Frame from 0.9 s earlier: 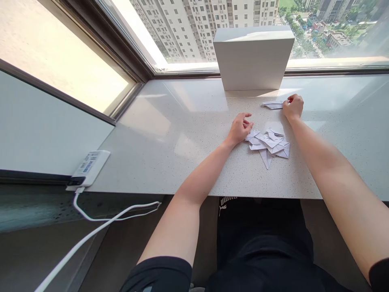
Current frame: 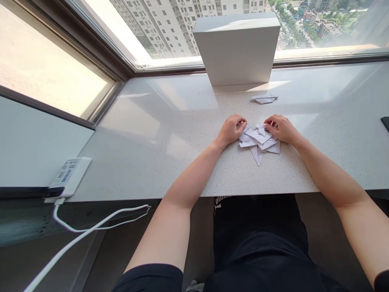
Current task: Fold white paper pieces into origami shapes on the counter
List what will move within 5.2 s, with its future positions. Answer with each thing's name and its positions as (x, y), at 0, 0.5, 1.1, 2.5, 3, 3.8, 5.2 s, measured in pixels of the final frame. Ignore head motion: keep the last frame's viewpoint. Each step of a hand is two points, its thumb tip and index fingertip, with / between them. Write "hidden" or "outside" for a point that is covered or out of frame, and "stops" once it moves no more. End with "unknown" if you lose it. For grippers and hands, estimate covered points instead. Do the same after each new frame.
white origami butterfly: hidden (259, 131) (260, 130) (256, 124) (239, 111) (245, 117) (246, 118)
white origami butterfly: hidden hidden hidden hidden (243, 138) (245, 137) (252, 119)
left hand: (245, 123)/(246, 125) (246, 124)/(247, 126) (248, 127)/(249, 128) (255, 127)/(251, 128) (240, 112)/(237, 115) (243, 119)/(240, 120) (246, 122)/(245, 123)
right hand: (263, 126)/(263, 127) (261, 129)/(259, 126) (260, 132)/(265, 127) (257, 129)/(258, 128) (255, 134)/(250, 127) (249, 143)/(243, 142) (262, 122)/(254, 126)

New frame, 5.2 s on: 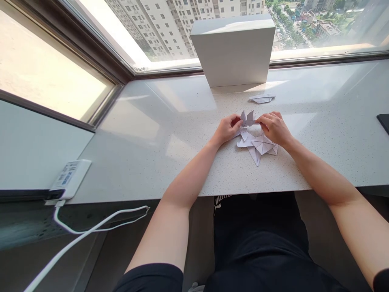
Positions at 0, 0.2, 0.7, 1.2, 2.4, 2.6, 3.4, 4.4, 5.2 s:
white origami butterfly: (243, 133) (243, 133) (243, 133) (243, 133) (243, 133) (243, 133) (240, 133) (252, 123) hidden
left hand: (245, 122)/(243, 124) (246, 126)/(246, 124) (241, 120)/(240, 119) (240, 116)/(237, 116) (240, 117)/(238, 117) (240, 117)/(238, 117) (240, 117)/(237, 117) (246, 126)/(245, 125) (244, 130)/(246, 126)
right hand: (259, 122)/(252, 126) (258, 124)/(250, 128) (257, 126)/(253, 123) (256, 128)/(253, 126) (244, 140)/(239, 137) (243, 142)/(239, 138) (244, 135)/(243, 138) (253, 120)/(252, 120) (251, 124)/(253, 124)

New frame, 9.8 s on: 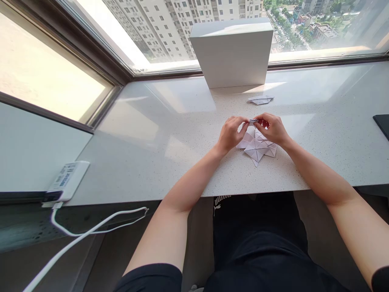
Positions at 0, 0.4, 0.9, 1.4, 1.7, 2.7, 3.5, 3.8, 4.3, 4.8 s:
white origami butterfly: (252, 122) (252, 121) (252, 120) (250, 121) (264, 113) (290, 97) stops
left hand: (248, 124)/(249, 124) (249, 123)/(249, 123) (250, 121)/(249, 122) (249, 118)/(246, 120) (245, 119)/(241, 121) (241, 118)/(240, 119) (243, 121)/(242, 122) (251, 127)/(251, 127) (257, 136)/(257, 137) (259, 128)/(255, 130)
right hand: (250, 122)/(252, 124) (250, 122)/(252, 123) (250, 122)/(252, 121) (251, 123)/(253, 122) (266, 112)/(269, 112) (295, 98)/(297, 94) (269, 121)/(269, 122) (264, 128)/(263, 127) (262, 138)/(265, 129) (257, 128)/(263, 125)

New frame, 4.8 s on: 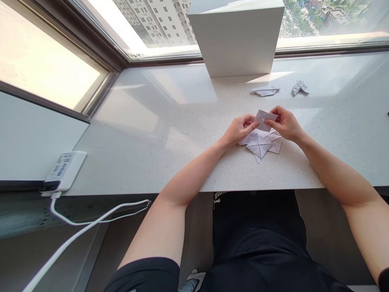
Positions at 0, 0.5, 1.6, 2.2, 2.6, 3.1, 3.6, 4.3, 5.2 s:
folded white paper square: (265, 121) (256, 113) (257, 113) (257, 114) (261, 115) (258, 116) (256, 114) (260, 113) (262, 117)
folded white paper square: (275, 143) (273, 142) (276, 140) (266, 123) (263, 121) hidden hidden hidden hidden
folded white paper square: (260, 147) (260, 147) (260, 147) (260, 147) (260, 147) (260, 147) (259, 150) (261, 123) hidden
left hand: (262, 122)/(258, 124) (255, 113)/(252, 120) (254, 113)/(253, 119) (257, 116)/(253, 119) (258, 117)/(254, 126) (256, 114)/(255, 121) (255, 111)/(249, 121) (256, 116)/(255, 123) (259, 118)/(259, 121)
right hand: (260, 122)/(267, 119) (270, 142)/(278, 133) (272, 133)/(277, 134) (268, 116)/(274, 114) (264, 116)/(271, 115) (261, 123)/(267, 119) (257, 154)/(259, 141) (265, 120)/(274, 119) (260, 118)/(269, 121)

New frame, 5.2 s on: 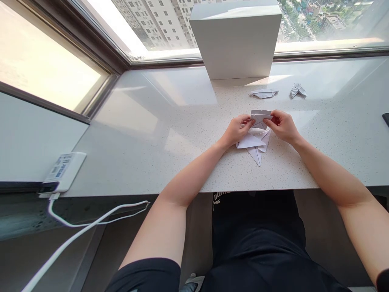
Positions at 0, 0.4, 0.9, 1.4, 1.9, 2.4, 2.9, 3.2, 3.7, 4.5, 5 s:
folded white paper square: (261, 118) (259, 118) (259, 119) (259, 119) (259, 120) (260, 119) (269, 111) stops
left hand: (258, 120)/(258, 123) (254, 122)/(251, 125) (252, 123)/(251, 127) (250, 123)/(251, 128) (251, 124)/(250, 129) (251, 123)/(250, 130) (252, 124)/(254, 127) stops
right hand: (259, 120)/(268, 123) (260, 121)/(267, 124) (263, 122)/(263, 123) (262, 123)/(264, 123) (263, 123)/(265, 124) (263, 119)/(266, 122) (272, 112)/(275, 114) (270, 111)/(276, 107) (273, 113)/(275, 109) stops

